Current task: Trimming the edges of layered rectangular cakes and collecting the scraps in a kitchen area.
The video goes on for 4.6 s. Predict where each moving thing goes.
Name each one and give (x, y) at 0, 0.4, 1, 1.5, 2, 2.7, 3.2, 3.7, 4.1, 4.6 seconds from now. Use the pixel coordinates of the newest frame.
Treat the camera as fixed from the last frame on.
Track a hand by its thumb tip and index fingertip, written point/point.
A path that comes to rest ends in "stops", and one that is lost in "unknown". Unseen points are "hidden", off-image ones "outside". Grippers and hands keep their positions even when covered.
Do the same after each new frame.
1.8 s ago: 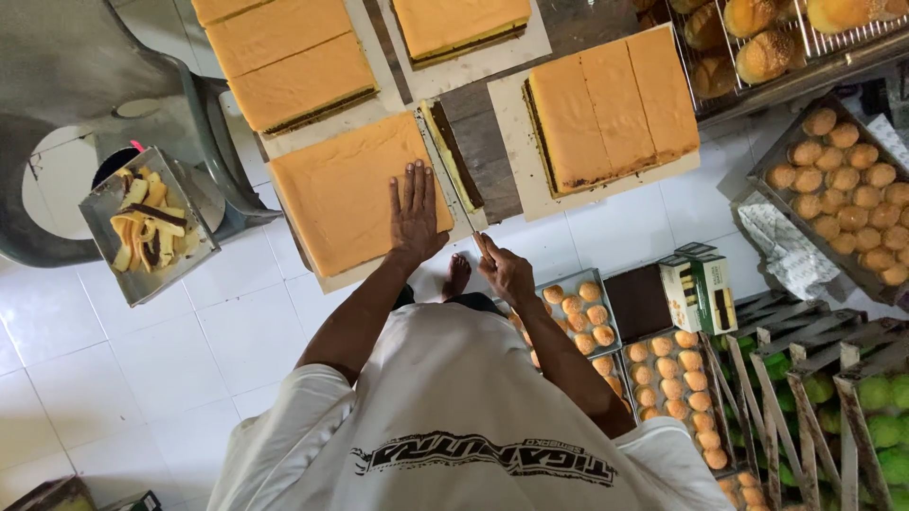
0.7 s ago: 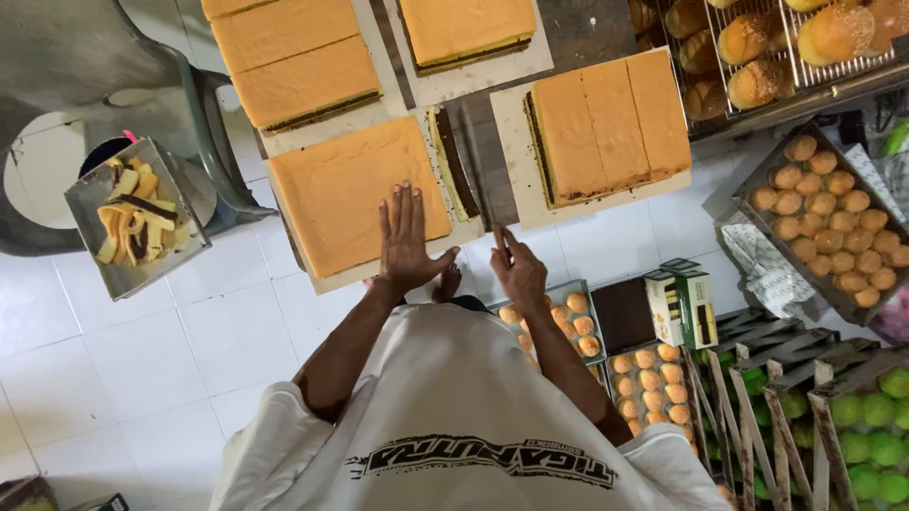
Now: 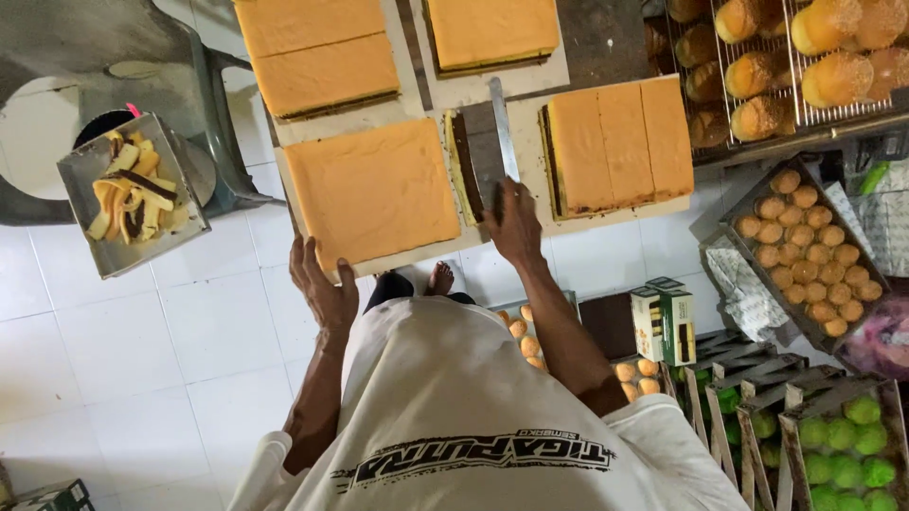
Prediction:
long yellow and brown cake strip: (463, 168) (459, 140) (462, 148) (480, 137) (477, 130) (386, 126) (165, 195) (169, 182) stops
left hand: (340, 263)/(310, 239) (292, 279)/(264, 265) (274, 315)/(257, 306) (352, 252)/(349, 241) (312, 230)/(314, 233) (345, 256)/(296, 242) (267, 276)/(257, 279) (271, 280)/(262, 282) (293, 301)/(284, 305) (302, 302)/(289, 308)
right hand: (489, 208)/(507, 176) (474, 182)/(449, 135) (472, 162)/(468, 147) (484, 134)/(484, 118) (479, 125)/(478, 107) (366, 112)/(358, 94) (150, 206)/(123, 183) (163, 183)/(158, 173) (442, 102)/(443, 86) (460, 151)/(436, 122)

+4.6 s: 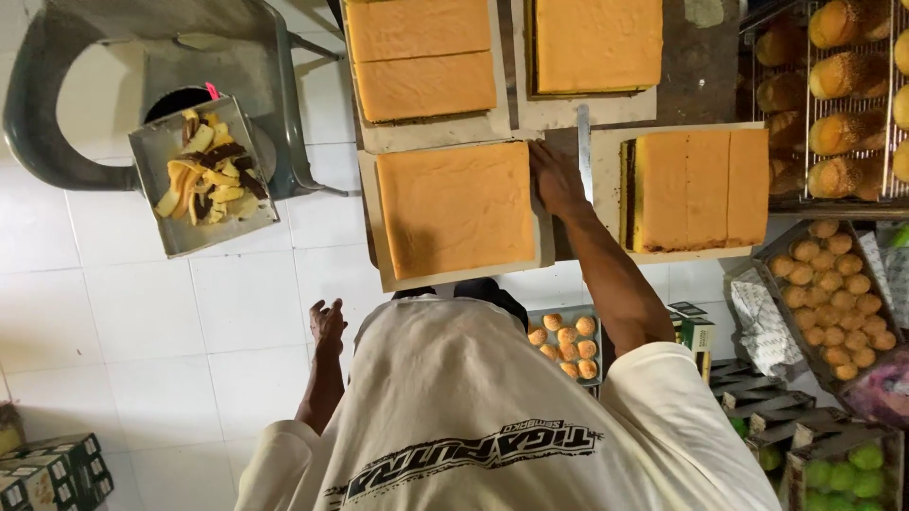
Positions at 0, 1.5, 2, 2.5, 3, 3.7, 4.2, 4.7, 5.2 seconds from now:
long knife with wooden handle: (585, 170) (585, 170) (585, 170) (585, 170) (585, 170) (585, 170) (585, 170) (585, 170) (576, 194)
small cake scrap: hidden hidden (547, 214) (556, 207) (441, 147) (161, 172) (183, 180) hidden hidden
left hand: (341, 298)/(323, 300) (354, 308)/(336, 308) (354, 306)/(336, 307) (358, 312)/(339, 313) (343, 327)/(328, 330) (328, 358)/(315, 368) (319, 343)/(305, 350) (340, 327)/(323, 330) (337, 289)/(324, 284)
right hand: (543, 180)/(525, 148) (542, 234)/(551, 197) (556, 227)/(544, 209) (561, 211)/(563, 204) (442, 137)/(442, 130) (166, 182)/(163, 178) (212, 181)/(183, 173) (375, 114)/(367, 90) (559, 262)/(584, 242)

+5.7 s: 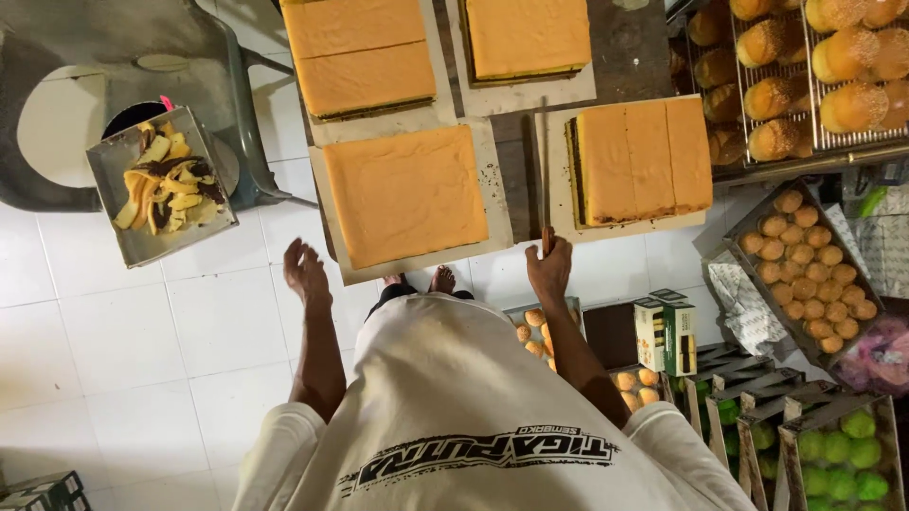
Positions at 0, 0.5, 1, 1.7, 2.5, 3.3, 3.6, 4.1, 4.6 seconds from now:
orange layered cake on paper sheet: (406, 196) (407, 198) (398, 196) (410, 208) (413, 212) (411, 214) (411, 213) (417, 215) (424, 223)
long knife with wooden handle: (545, 185) (552, 196) (553, 180) (549, 129) (501, 272) (490, 278) stops
left hand: (309, 248)/(299, 239) (315, 183)/(322, 190) (317, 175)/(314, 178) (342, 237)/(342, 241) (350, 249)/(364, 262) (349, 259)/(366, 268) (347, 260)/(363, 271) (420, 128)/(412, 129) (467, 149)/(468, 141)
right hand: (534, 246)/(550, 238) (503, 243)/(513, 247) (498, 229)/(514, 221) (519, 200)/(528, 200) (442, 306)/(450, 309) (421, 303)/(431, 305) (424, 304)/(436, 307) (427, 303)/(440, 299) (430, 308)/(437, 309)

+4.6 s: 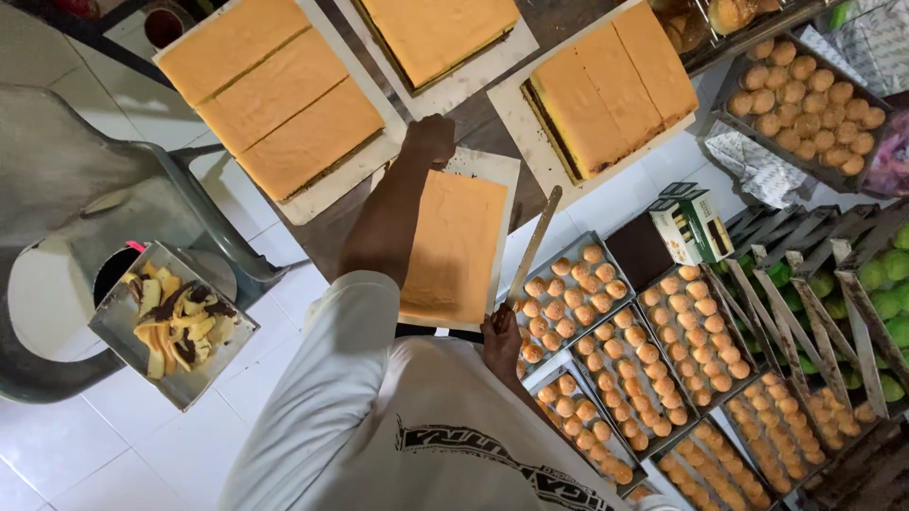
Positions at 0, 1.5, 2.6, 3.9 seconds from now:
orange layered cake on paper sheet: (443, 247) (450, 247) (472, 223) (426, 231)
long knife with wooden handle: (527, 260) (549, 231) (503, 107) (442, 91)
left hand: (448, 150)/(444, 140) (403, 164)/(407, 163) (381, 225)/(374, 235) (364, 306)/(366, 312)
right hand: (484, 320)/(491, 319) (519, 301)/(536, 306) (548, 171)/(545, 151) (498, 153)/(498, 141)

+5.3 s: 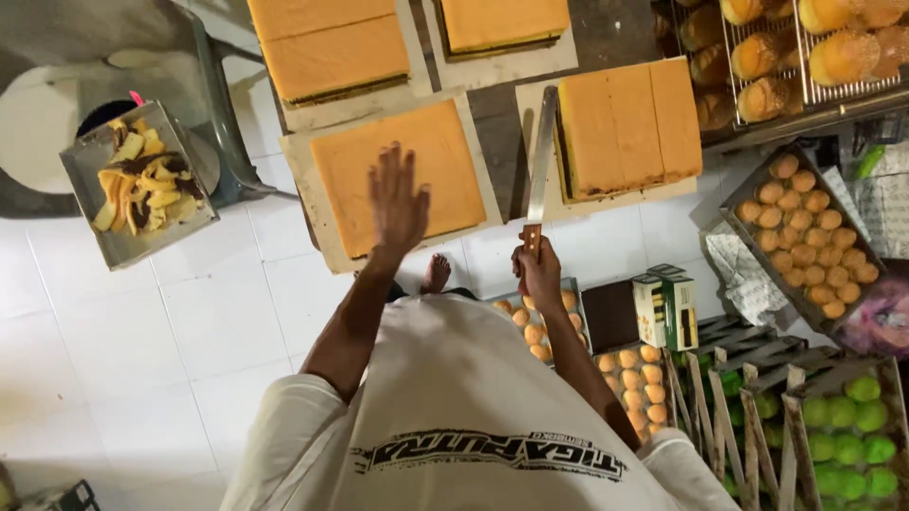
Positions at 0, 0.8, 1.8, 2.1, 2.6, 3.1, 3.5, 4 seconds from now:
long knife with wooden handle: (538, 185) (497, 196) (480, 199) stops
left hand: (427, 187)/(408, 151) (455, 150)/(441, 114) (453, 148)/(449, 112) stops
right hand: (522, 251)/(520, 239) (504, 267)/(510, 236) (493, 262)/(501, 232) stops

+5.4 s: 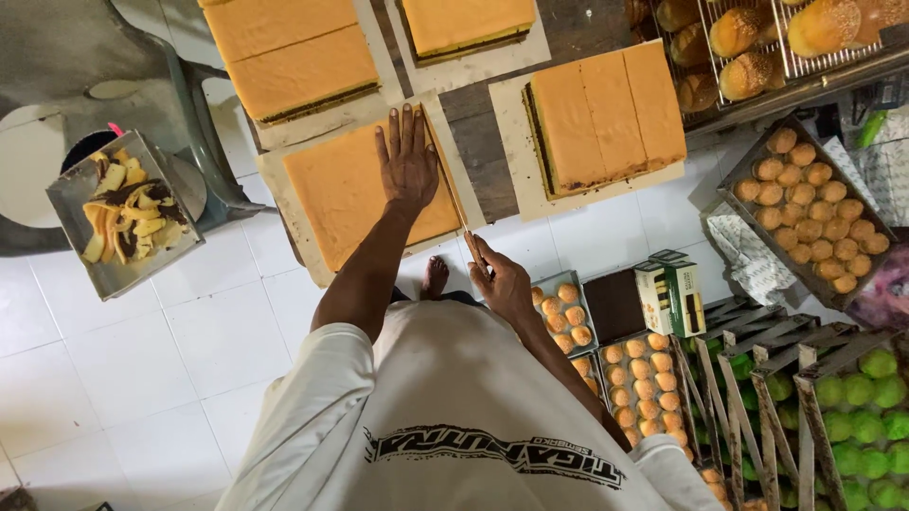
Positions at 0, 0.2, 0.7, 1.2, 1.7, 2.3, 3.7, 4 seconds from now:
long knife with wooden handle: (454, 196) (452, 192) (455, 189) (452, 186) (445, 168) (446, 168) (456, 189) (460, 198)
left hand: (428, 146)/(417, 111) (428, 148)/(415, 113) (426, 146)/(413, 109) (425, 150)/(417, 111) (426, 148)/(416, 111) (427, 148)/(417, 111) (468, 226)/(435, 167) (463, 230)/(434, 168)
right hand: (471, 264)/(478, 231) (471, 262)/(478, 231) (473, 259)/(480, 225) (469, 256)/(475, 226) (466, 233)/(467, 201) (465, 229)/(466, 198) (474, 258)/(478, 226) (476, 265)/(479, 234)

